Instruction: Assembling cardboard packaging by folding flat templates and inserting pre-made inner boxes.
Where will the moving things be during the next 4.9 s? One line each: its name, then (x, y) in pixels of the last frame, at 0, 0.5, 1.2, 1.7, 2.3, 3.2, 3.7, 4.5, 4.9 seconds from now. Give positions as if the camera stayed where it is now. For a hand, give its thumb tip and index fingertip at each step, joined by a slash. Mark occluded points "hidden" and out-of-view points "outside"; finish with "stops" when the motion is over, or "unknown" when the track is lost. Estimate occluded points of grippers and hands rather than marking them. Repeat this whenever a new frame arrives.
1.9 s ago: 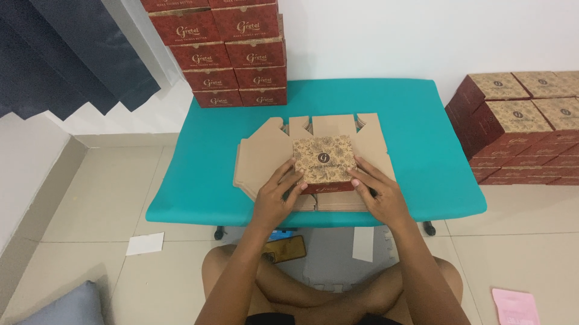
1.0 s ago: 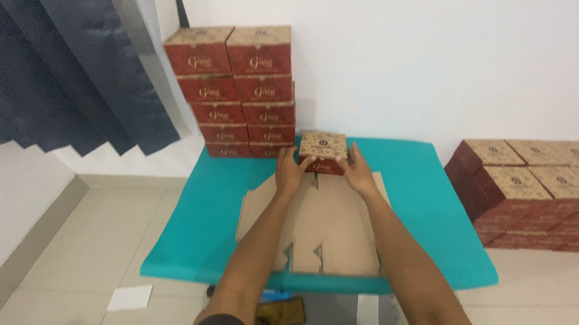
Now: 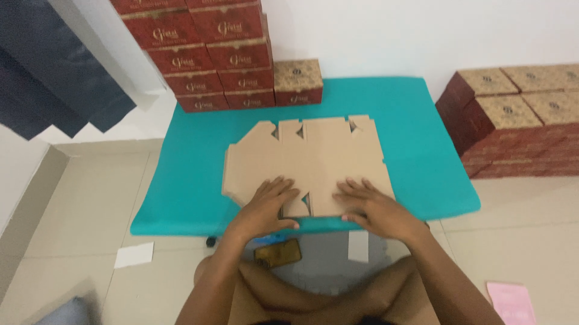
red and tan folding box: (309, 167) (308, 165) (318, 168) (317, 163) (319, 165) (348, 178) (329, 163) stops
left hand: (293, 224)/(296, 192) (307, 183)/(305, 181) (309, 187)/(311, 184) (312, 188)/(313, 187) (313, 188)/(314, 185) (306, 186)/(314, 176) (279, 205)/(288, 208) (313, 179)/(315, 170) (307, 181)/(315, 175)
right hand: (343, 217)/(336, 198) (330, 181)/(325, 180) (385, 230)/(364, 208) (348, 178)/(347, 174) (356, 175)/(343, 174) (311, 152)/(316, 144) (339, 215)/(330, 206) (333, 177)/(327, 176) (392, 203)/(351, 183)

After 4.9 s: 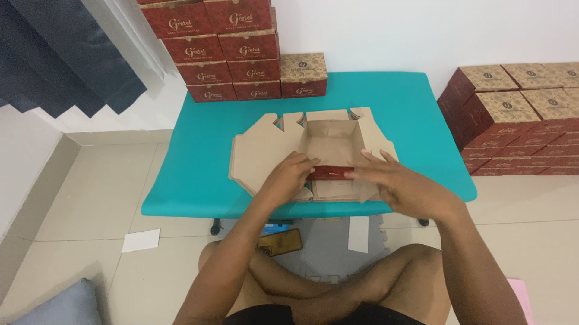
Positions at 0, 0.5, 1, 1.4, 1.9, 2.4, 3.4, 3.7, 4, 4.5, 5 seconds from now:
red and tan folding box: (333, 150) (331, 149) (328, 150) (325, 149) (326, 151) (322, 155) (327, 159) (328, 158) (328, 148) (301, 54) (300, 57)
left hand: (310, 168)/(318, 163) (312, 169)/(316, 168) (313, 170)/(315, 169) (312, 171)/(314, 169) (297, 126)/(290, 117) (284, 125)/(283, 124) (307, 167)/(312, 154) (307, 178)/(313, 167) (311, 164)/(298, 141) (286, 66)/(280, 62) (292, 107)/(283, 98)
right hand: (390, 186)/(352, 166) (349, 159)/(347, 160) (339, 166)/(335, 163) (339, 168)/(334, 164) (378, 147)/(393, 134) (369, 131)/(369, 130) (356, 169)/(350, 157) (355, 177)/(350, 171) (349, 159)/(357, 139) (316, 58)/(327, 44) (323, 88)/(332, 63)

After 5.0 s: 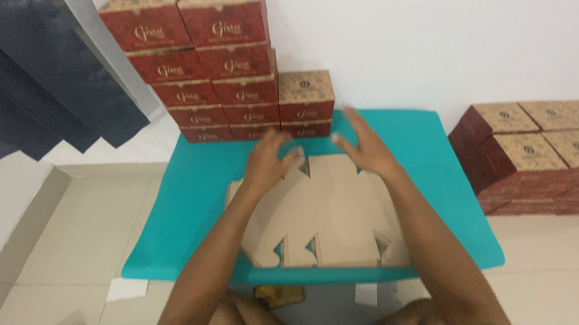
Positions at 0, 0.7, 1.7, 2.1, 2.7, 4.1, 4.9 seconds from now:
red and tan folding box: (317, 210) (320, 213) (331, 208) (333, 204) (347, 207) (321, 200) (322, 197)
left hand: (298, 152)/(289, 141) (303, 241)/(303, 240) (320, 230)/(319, 228) (323, 232)/(324, 226) (328, 222)/(337, 203) (303, 226)/(305, 210) (302, 225)/(303, 217)
right hand: (333, 135)/(343, 106) (349, 237)/(343, 233) (380, 244)/(376, 242) (348, 234)/(341, 228) (351, 242)/(344, 224) (326, 221)/(319, 220) (345, 226)/(349, 223)

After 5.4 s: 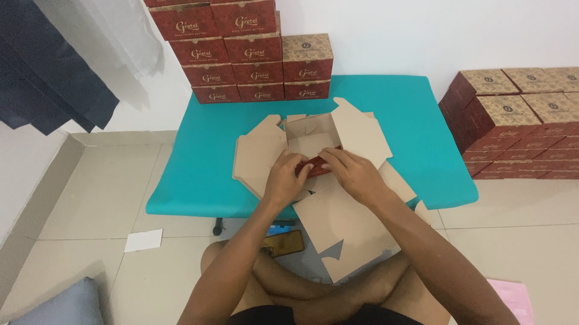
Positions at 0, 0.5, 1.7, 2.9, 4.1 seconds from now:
red and tan folding box: (315, 144) (331, 148) (341, 144) (341, 148) (348, 144)
left hand: (308, 167)/(307, 163) (303, 136)/(295, 125) (310, 113)/(312, 124) (320, 146)/(322, 131) (323, 150)/(328, 145)
right hand: (325, 164)/(322, 155) (390, 132)/(412, 126) (378, 132)/(382, 110) (365, 154)/(366, 137) (368, 157)/(360, 146)

